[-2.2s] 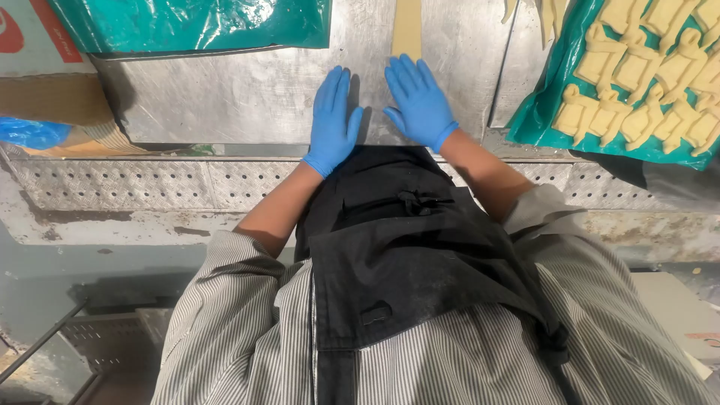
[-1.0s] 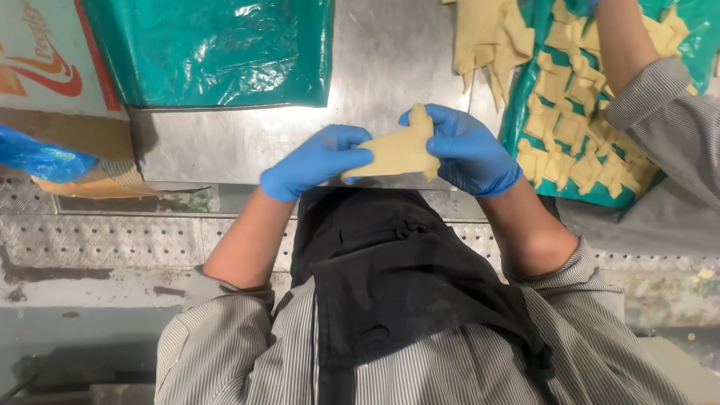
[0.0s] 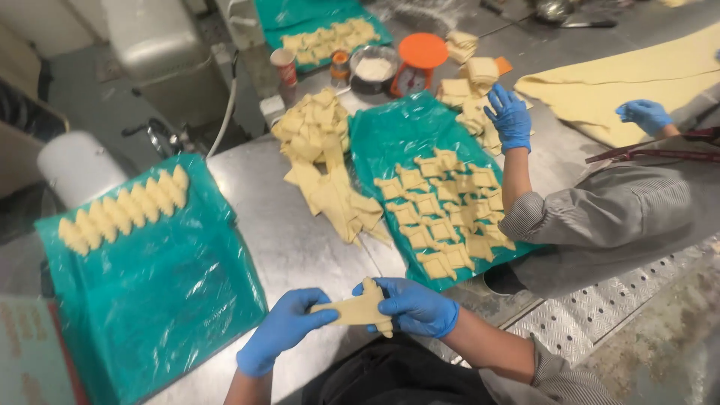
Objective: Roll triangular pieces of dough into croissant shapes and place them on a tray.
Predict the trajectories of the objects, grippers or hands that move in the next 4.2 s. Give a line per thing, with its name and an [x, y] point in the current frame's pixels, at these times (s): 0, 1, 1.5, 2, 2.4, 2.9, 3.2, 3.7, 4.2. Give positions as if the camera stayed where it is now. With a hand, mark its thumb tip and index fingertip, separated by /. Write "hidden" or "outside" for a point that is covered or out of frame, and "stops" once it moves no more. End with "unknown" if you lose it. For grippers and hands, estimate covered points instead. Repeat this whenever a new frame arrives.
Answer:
croissant dough piece: [362, 308] [397, 275] [389, 274] [382, 287] [384, 290] [378, 287] [373, 288] [354, 286] [293, 289]
left hand: [338, 317]/[330, 319] [349, 278]/[354, 269] [334, 290]/[340, 280] [346, 286]/[347, 275] [349, 293]/[352, 284] [349, 295]/[353, 286] [347, 296]/[350, 287] [336, 297]/[338, 289] [290, 295]/[287, 281]
right hand: [382, 310]/[357, 295] [420, 276]/[399, 259] [410, 273]/[396, 252] [401, 298]/[379, 273] [401, 296]/[376, 275] [397, 300]/[374, 276] [394, 298]/[369, 278] [376, 293]/[353, 274] [315, 287]/[295, 278]

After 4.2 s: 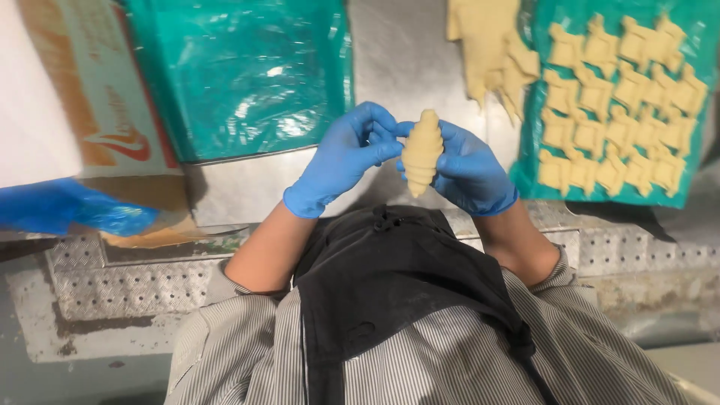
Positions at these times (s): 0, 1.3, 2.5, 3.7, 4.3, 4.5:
croissant dough piece: [423, 152] outside outside outside hidden hidden
croissant dough piece: hidden hidden hidden [440, 73] [417, 97] [417, 90]
left hand: [397, 147]/[397, 126] [278, 94]/[287, 93] outside [391, 65]/[427, 87] [404, 82]/[418, 88] [386, 91]/[404, 101]
right hand: [441, 158]/[409, 129] outside [465, 131]/[470, 126] [456, 93]/[457, 69] [455, 66]/[409, 84] [447, 52]/[426, 55]

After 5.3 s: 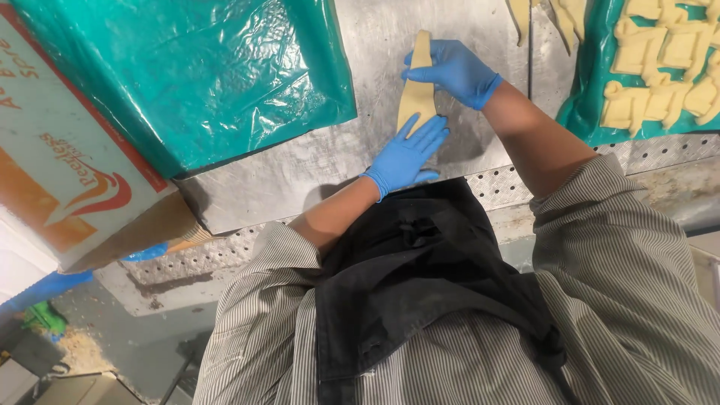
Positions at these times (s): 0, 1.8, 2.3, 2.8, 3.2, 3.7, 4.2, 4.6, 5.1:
croissant dough piece: [417, 90] [414, 65] [424, 77] [427, 76] [426, 72] [424, 74] [430, 76] [428, 79] [427, 81]
left hand: [438, 175]/[447, 129] [435, 177]/[443, 131] [428, 145]/[428, 107] [415, 134]/[413, 121] [420, 134]/[422, 118] [415, 138]/[423, 118] [421, 156]/[432, 126] [416, 132]/[425, 115] [418, 159]/[423, 128]

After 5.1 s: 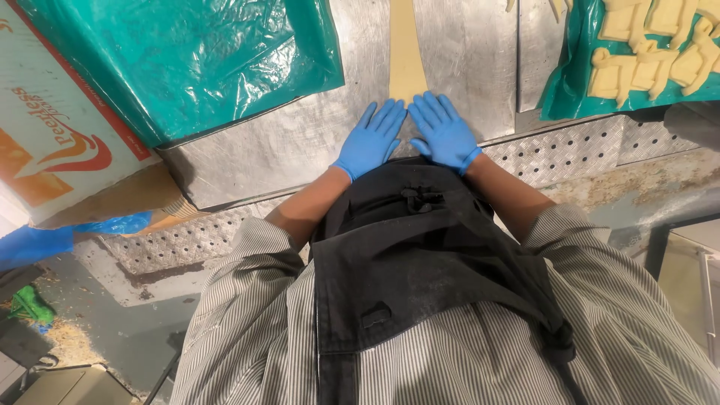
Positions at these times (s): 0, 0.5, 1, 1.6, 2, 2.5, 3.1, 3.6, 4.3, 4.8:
croissant dough piece: [406, 58] [400, 46] [398, 35] [397, 31] [383, 4] [402, 93] [456, 167] [516, 169] [556, 163] [565, 156]
left hand: [398, 140]/[403, 109] [389, 114]/[392, 82] [362, 119]/[352, 84] [362, 83]/[351, 47] [352, 102]/[337, 68] [366, 102]/[368, 104] [411, 170]/[402, 158] [480, 176]/[466, 160] [506, 172]/[498, 156] [503, 159]/[504, 142]
right hand: [412, 140]/[411, 105] [400, 124]/[400, 86] [386, 110]/[387, 69] [391, 100]/[385, 60] [383, 31]/[376, 3] [428, 82]/[401, 56] [473, 183]/[446, 134] [536, 193]/[505, 141] [572, 181]/[536, 132] [582, 174]/[547, 120]

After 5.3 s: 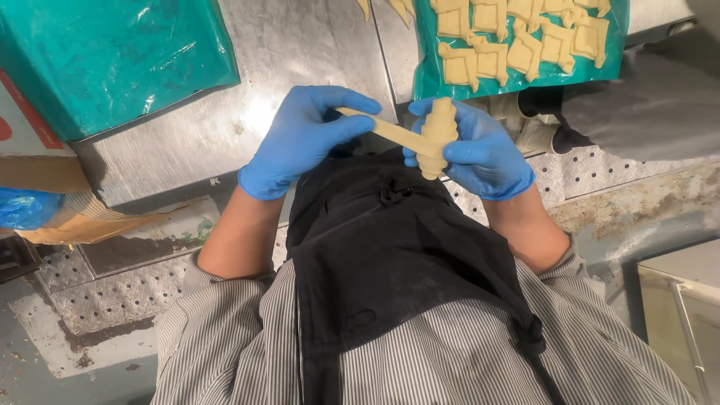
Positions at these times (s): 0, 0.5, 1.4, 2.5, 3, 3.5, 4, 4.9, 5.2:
croissant dough piece: [434, 138] [433, 130] [435, 126] [327, 95] outside outside outside outside outside
left hand: [370, 125]/[379, 111] [380, 126]/[391, 113] [386, 119]/[393, 111] [334, 100]/[348, 72] outside outside outside outside outside
right hand: [446, 153]/[418, 109] [442, 147]/[420, 101] [439, 140]/[414, 97] [372, 121]/[362, 82] [332, 52]/[337, 24] [336, 62]/[337, 33] [340, 66]/[343, 38] [336, 65]/[342, 37] [330, 57]/[338, 29]

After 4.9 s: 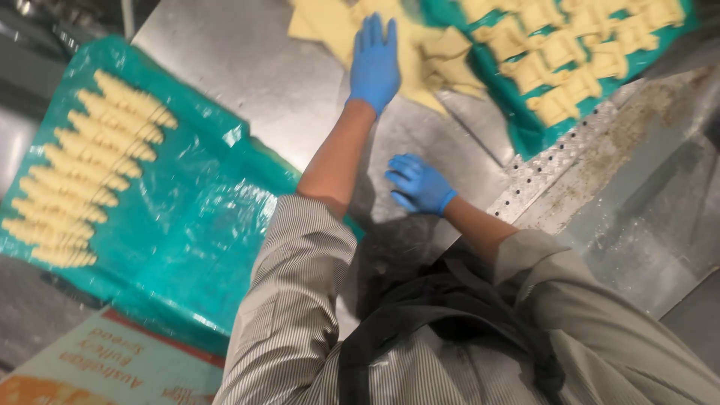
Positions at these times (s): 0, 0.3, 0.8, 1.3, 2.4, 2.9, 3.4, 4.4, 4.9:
croissant dough piece: hidden hidden hidden [368, 33] [400, 185] [368, 227] [352, 233] [364, 206] [350, 200]
flat dough triangle: hidden hidden hidden hidden [417, 187] [378, 216] [384, 134] hidden hidden
left hand: [392, 57]/[393, 21] [376, 45]/[370, 15] [368, 49]/[354, 40] [379, 58]/[375, 52] [388, 200]/[384, 190] [378, 237]/[350, 228] [340, 258]/[328, 252] [337, 251]/[336, 239] [411, 236]/[386, 214]
right hand: [395, 194]/[387, 175] [388, 194]/[382, 174] [387, 197]/[383, 176] [389, 190]/[384, 171] [393, 150]/[377, 152] [383, 225]/[370, 226] [406, 88]/[389, 90] [358, 197]/[347, 193] [329, 190]/[324, 190]

